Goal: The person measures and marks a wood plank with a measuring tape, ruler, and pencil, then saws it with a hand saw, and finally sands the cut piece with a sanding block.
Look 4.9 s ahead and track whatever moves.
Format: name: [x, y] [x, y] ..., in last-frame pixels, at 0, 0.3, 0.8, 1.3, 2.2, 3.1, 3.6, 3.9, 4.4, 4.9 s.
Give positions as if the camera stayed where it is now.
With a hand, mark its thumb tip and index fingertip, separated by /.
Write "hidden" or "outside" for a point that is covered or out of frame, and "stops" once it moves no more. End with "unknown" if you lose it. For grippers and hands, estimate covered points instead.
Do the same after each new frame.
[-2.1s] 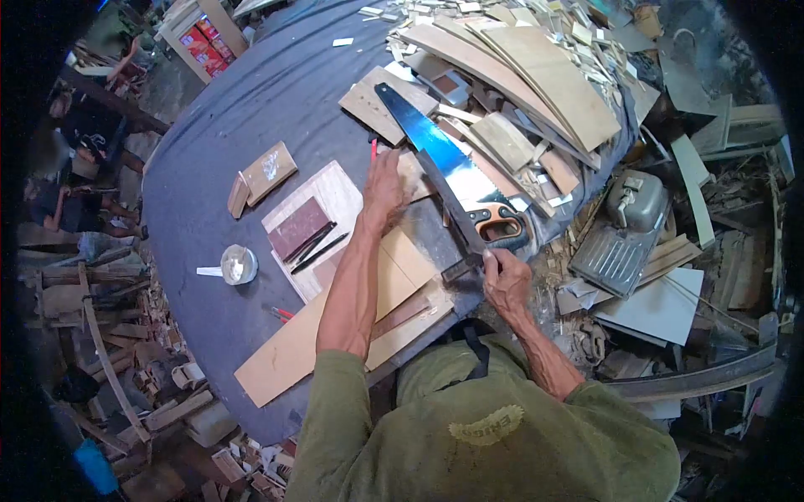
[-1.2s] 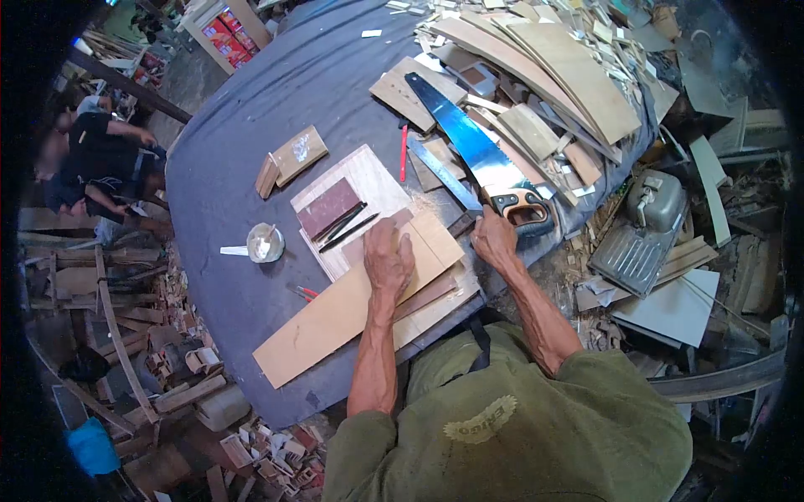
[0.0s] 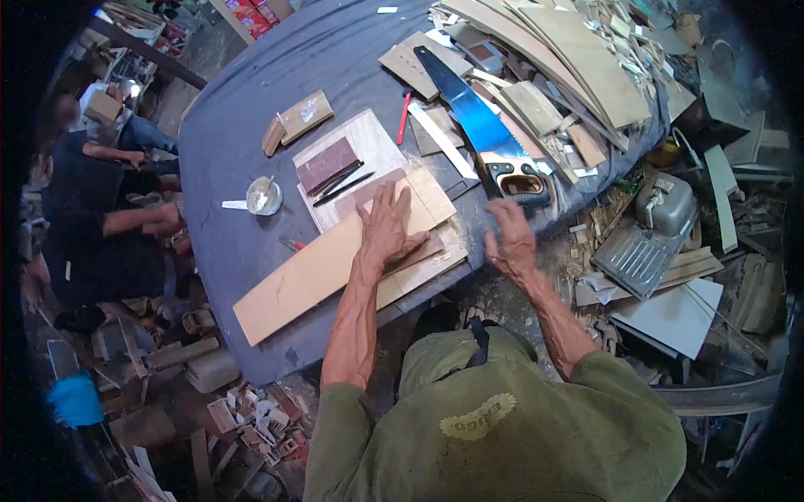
hand saw with black and orange handle: [485, 128] [485, 128] [485, 128] [485, 128] [485, 128] [485, 128] [484, 127] [484, 129] [477, 115] [498, 146]
left hand: [426, 237]/[403, 191] [430, 233]/[406, 188] [423, 218]/[372, 177] [421, 216]/[373, 180] [427, 222]/[372, 184] [423, 217]/[394, 187] [424, 212]/[401, 186] stops
right hand: [492, 232]/[491, 208] [459, 228]/[468, 217] [443, 253]/[448, 240] [446, 249]/[449, 237] [449, 245]/[448, 233] [483, 235]/[491, 241] [519, 218]/[515, 193] [514, 210]/[510, 190] [503, 183]/[517, 169] [530, 233]/[540, 226]

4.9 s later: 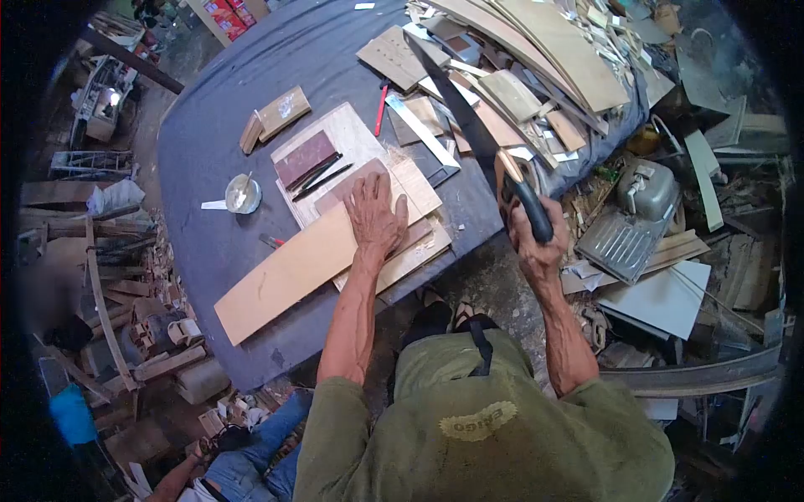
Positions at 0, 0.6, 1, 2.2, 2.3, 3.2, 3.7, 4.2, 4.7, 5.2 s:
hand saw with black and orange handle: [477, 133] [488, 237] [482, 241] [478, 247] [481, 248] [471, 253] [460, 239] [448, 229] [454, 232] [457, 238]
left hand: [402, 200]/[384, 174] [403, 193]/[387, 174] [394, 182]/[385, 171] [389, 171]/[383, 171] stops
right hand: [514, 212]/[524, 205] [536, 315]/[548, 287] [531, 320]/[541, 291] [524, 328]/[535, 294] [524, 331]/[535, 295] [516, 338]/[526, 303] [506, 322]/[514, 287] [498, 312]/[505, 274] [504, 319]/[511, 281] [506, 324]/[512, 285]

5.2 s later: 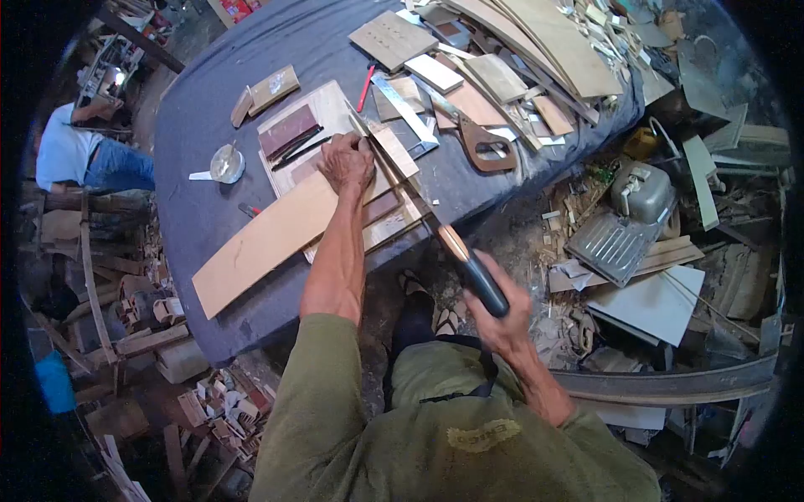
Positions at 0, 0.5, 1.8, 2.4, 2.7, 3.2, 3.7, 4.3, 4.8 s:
hand saw with black and orange handle: [416, 195] [422, 208] [428, 220] [442, 224] [442, 221] [436, 226] [433, 231] [410, 204] [409, 195]
left hand: [363, 143]/[360, 143] [363, 141]/[359, 140] [369, 167]/[360, 150] stops
right hand: [469, 293]/[476, 250] [475, 306]/[484, 263] [481, 316]/[491, 277] [493, 329]/[506, 286] [493, 323]/[506, 281] [490, 323]/[502, 283] [484, 329]/[495, 288] [464, 293]/[473, 252] [459, 285]/[466, 246]

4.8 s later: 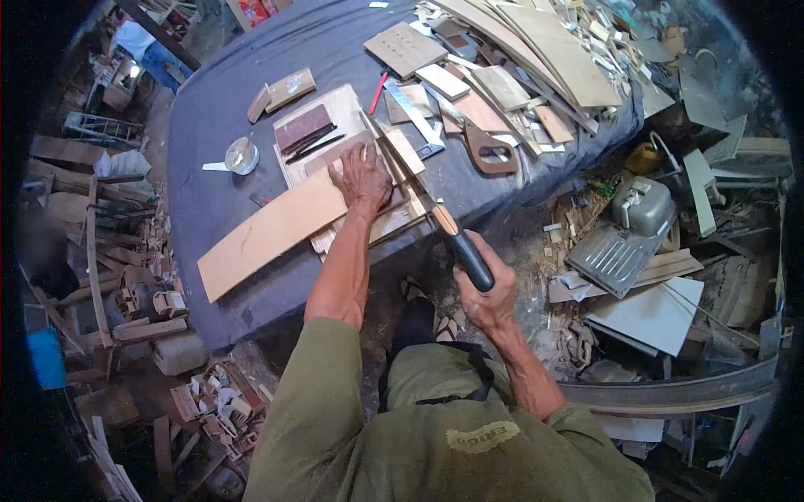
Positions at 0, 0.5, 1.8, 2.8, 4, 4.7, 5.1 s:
hand saw with black and orange handle: [416, 182] [414, 184] [430, 207] [437, 218] [441, 223] [451, 238] [453, 240]
right hand: [460, 268]/[468, 230] [462, 270]/[467, 234] [481, 305]/[486, 267] [483, 306]/[492, 269] [492, 315]/[495, 279] [497, 322]/[504, 285] [496, 322]/[504, 285]

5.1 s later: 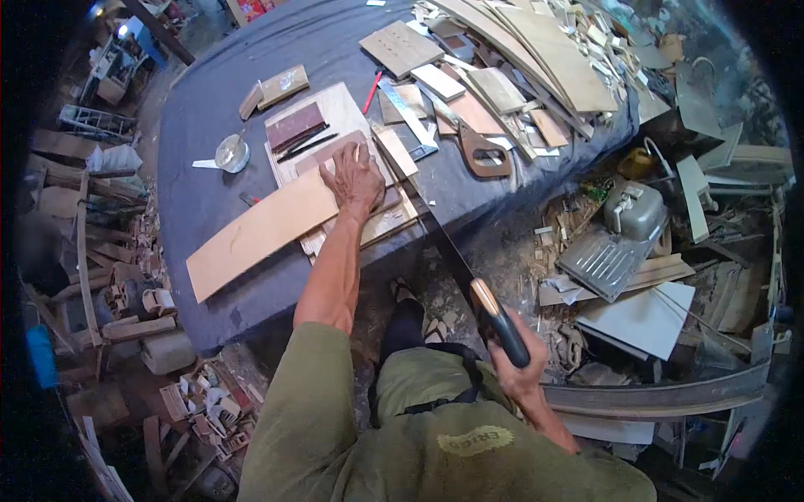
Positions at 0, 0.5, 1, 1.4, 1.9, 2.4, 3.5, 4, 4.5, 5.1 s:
hand saw with black and orange handle: [446, 245] [428, 217] [415, 196] [419, 196] [440, 235] [445, 246] [445, 253] [433, 226] [424, 215] [420, 210]
right hand: [488, 328]/[498, 292] [478, 310]/[489, 274] [465, 292]/[468, 257] [464, 287]/[468, 251] [488, 323]/[490, 287] [487, 336]/[496, 302] [486, 334]/[492, 303] [477, 318]/[487, 283] [466, 307]/[476, 270] [460, 292]/[469, 255]

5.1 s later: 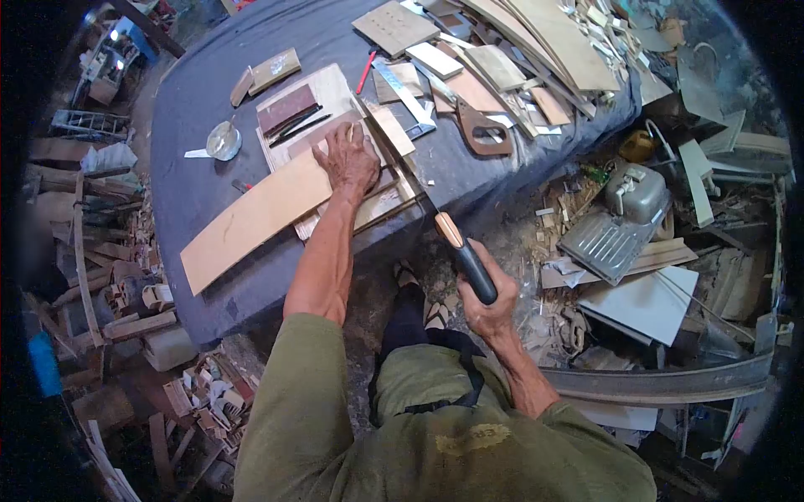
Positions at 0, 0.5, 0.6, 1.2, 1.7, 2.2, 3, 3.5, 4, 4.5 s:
hand saw with black and orange handle: [418, 188] [417, 189] [423, 198] [442, 231] [446, 235] [447, 233] [436, 216] [452, 237] [451, 240] [445, 228]
right hand: [462, 275]/[471, 236] [464, 281]/[471, 243] [469, 297]/[480, 258] [488, 325]/[494, 291] [491, 325]/[499, 292] [494, 325]/[503, 285] [483, 310]/[490, 273] [495, 324]/[502, 290] [495, 326]/[502, 295] [489, 317]/[497, 284]

